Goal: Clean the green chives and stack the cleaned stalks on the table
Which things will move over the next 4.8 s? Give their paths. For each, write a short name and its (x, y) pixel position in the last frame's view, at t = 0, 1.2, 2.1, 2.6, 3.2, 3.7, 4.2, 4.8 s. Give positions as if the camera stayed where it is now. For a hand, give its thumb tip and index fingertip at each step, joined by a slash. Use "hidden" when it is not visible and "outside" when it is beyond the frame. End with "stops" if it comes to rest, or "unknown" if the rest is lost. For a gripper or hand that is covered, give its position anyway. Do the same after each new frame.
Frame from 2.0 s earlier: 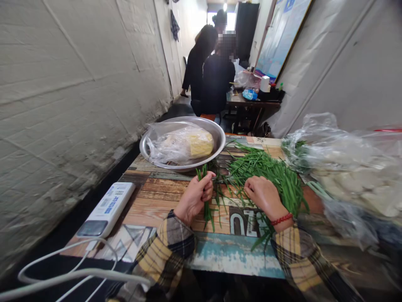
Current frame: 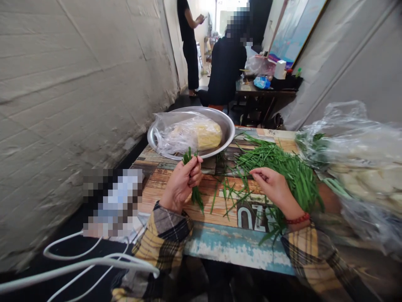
bunch of green chives: (192, 178) (205, 183) (204, 183) (200, 179) (195, 180) (208, 187) (204, 184) (208, 183)
left hand: (199, 158)/(201, 162) (218, 168)/(216, 173) (214, 164)/(216, 169) (208, 163)/(211, 167) (204, 161)/(207, 165) (222, 173)/(223, 174) (217, 168)/(219, 174) (220, 168)/(221, 173)
right hand: (255, 175)/(250, 175) (239, 173)/(239, 177) (235, 196)/(233, 198) (260, 171)/(256, 172) (249, 176)/(248, 179) (232, 184)/(231, 185) (239, 180)/(238, 181) (237, 188)/(232, 190)

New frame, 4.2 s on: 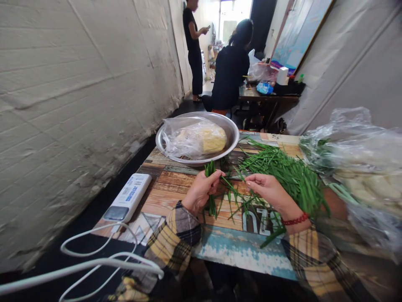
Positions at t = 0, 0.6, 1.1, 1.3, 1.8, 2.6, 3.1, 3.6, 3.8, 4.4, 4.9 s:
left hand: (223, 171)/(224, 177) (225, 171)/(226, 177) (222, 168)/(222, 175) (220, 168)/(222, 174) (228, 175)/(229, 178) (215, 165)/(216, 172) (215, 165)/(217, 172) (214, 166)/(215, 171) (216, 166)/(216, 171) (218, 167)/(219, 173) (233, 180)/(235, 181)
right hand: (244, 183)/(243, 185) (242, 191)/(237, 193) (257, 182)/(257, 183) (257, 181)/(256, 184) (236, 194)/(236, 196) (266, 175)/(264, 171) (251, 180)/(246, 176) (250, 186)/(242, 187) (259, 180)/(253, 180) (247, 193)/(248, 198) (237, 189)/(238, 193)

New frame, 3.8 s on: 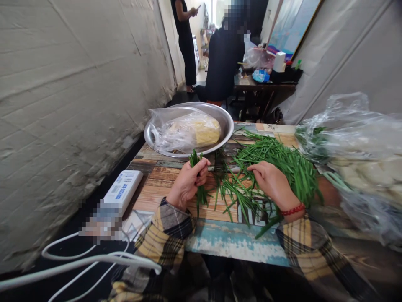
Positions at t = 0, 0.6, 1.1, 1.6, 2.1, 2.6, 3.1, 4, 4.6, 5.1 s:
bunch of green chives: (199, 177) (201, 178) (210, 185) (199, 175) (201, 179) (203, 180) (206, 183) (195, 177) (207, 184) (209, 187)
left hand: (208, 159)/(209, 165) (211, 160)/(212, 167) (227, 173)/(229, 174) (205, 158)/(207, 164) (210, 161)/(211, 165) (214, 163)/(215, 168) (220, 167)/(221, 171) (201, 155)/(204, 162) (223, 169)/(223, 170) (225, 172)/(221, 174)
right hand: (254, 171)/(248, 171) (242, 185)/(243, 190) (231, 182)/(232, 186) (249, 171)/(243, 170) (247, 172)/(244, 173) (237, 176)/(238, 181) (228, 184)/(230, 188) (244, 180)/(244, 183) (234, 180)/(233, 177) (230, 180)/(230, 185)

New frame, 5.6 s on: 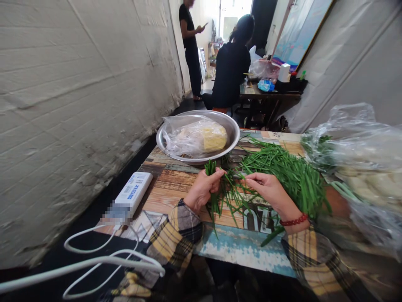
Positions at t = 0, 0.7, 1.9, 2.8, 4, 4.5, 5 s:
bunch of green chives: (213, 189) (215, 187) (213, 187) (206, 180) (207, 183) (217, 190) (208, 185)
left hand: (227, 171)/(220, 175) (224, 169)/(224, 176) (220, 166)/(221, 171) (214, 163)/(214, 167) (215, 163)/(217, 168) (230, 175)/(231, 175) (215, 165)/(217, 169)
right hand: (245, 180)/(243, 182) (231, 195)/(231, 201) (248, 176)/(248, 178) (240, 193)/(238, 196) (257, 172)/(255, 173) (234, 182)/(237, 179) (241, 185)/(242, 181)

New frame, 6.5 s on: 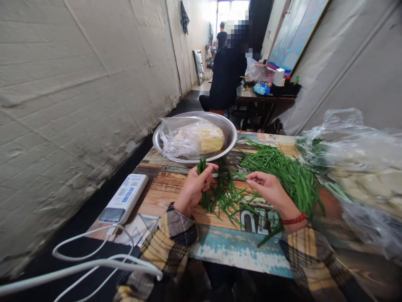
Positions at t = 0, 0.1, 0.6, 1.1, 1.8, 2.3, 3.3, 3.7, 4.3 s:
bunch of green chives: (205, 185) (206, 187) (206, 189) (205, 187) (209, 190) (210, 188) (199, 183) (194, 185) (207, 225)
left hand: (214, 166)/(218, 168) (217, 168)/(220, 171) (221, 171)/(223, 175) (217, 168)/(220, 171) (223, 173)/(224, 177) (217, 170)/(220, 174) (194, 161)/(197, 165) (197, 165)/(200, 169) (233, 197)/(227, 210)
right hand: (246, 182)/(245, 182) (246, 180)/(244, 179) (241, 190)/(238, 187) (237, 188)/(237, 188) (236, 184)/(236, 187) (230, 195)/(230, 196) (217, 216)/(209, 207) (237, 197)/(231, 187) (215, 192)/(197, 173)

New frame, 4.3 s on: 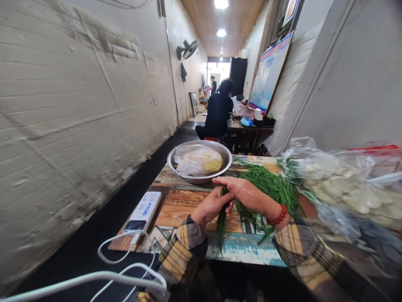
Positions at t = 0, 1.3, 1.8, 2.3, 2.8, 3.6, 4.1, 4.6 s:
bunch of green chives: (222, 211) (232, 206) (221, 190) (194, 185) (200, 198) (189, 206) (184, 211) (184, 211)
left hand: (237, 193)/(234, 205) (237, 202)/(236, 194) (235, 186)/(233, 190) (215, 196)/(212, 202) (204, 200)/(204, 203) (192, 212)/(190, 196) (211, 241)/(213, 227) unknown
right hand: (227, 185)/(214, 179) (232, 204)/(224, 205) (228, 217)/(225, 209) (229, 236)/(223, 223) (230, 237)/(223, 225) (230, 237)/(222, 226) (252, 264)/(242, 257) (253, 227)/(246, 216)

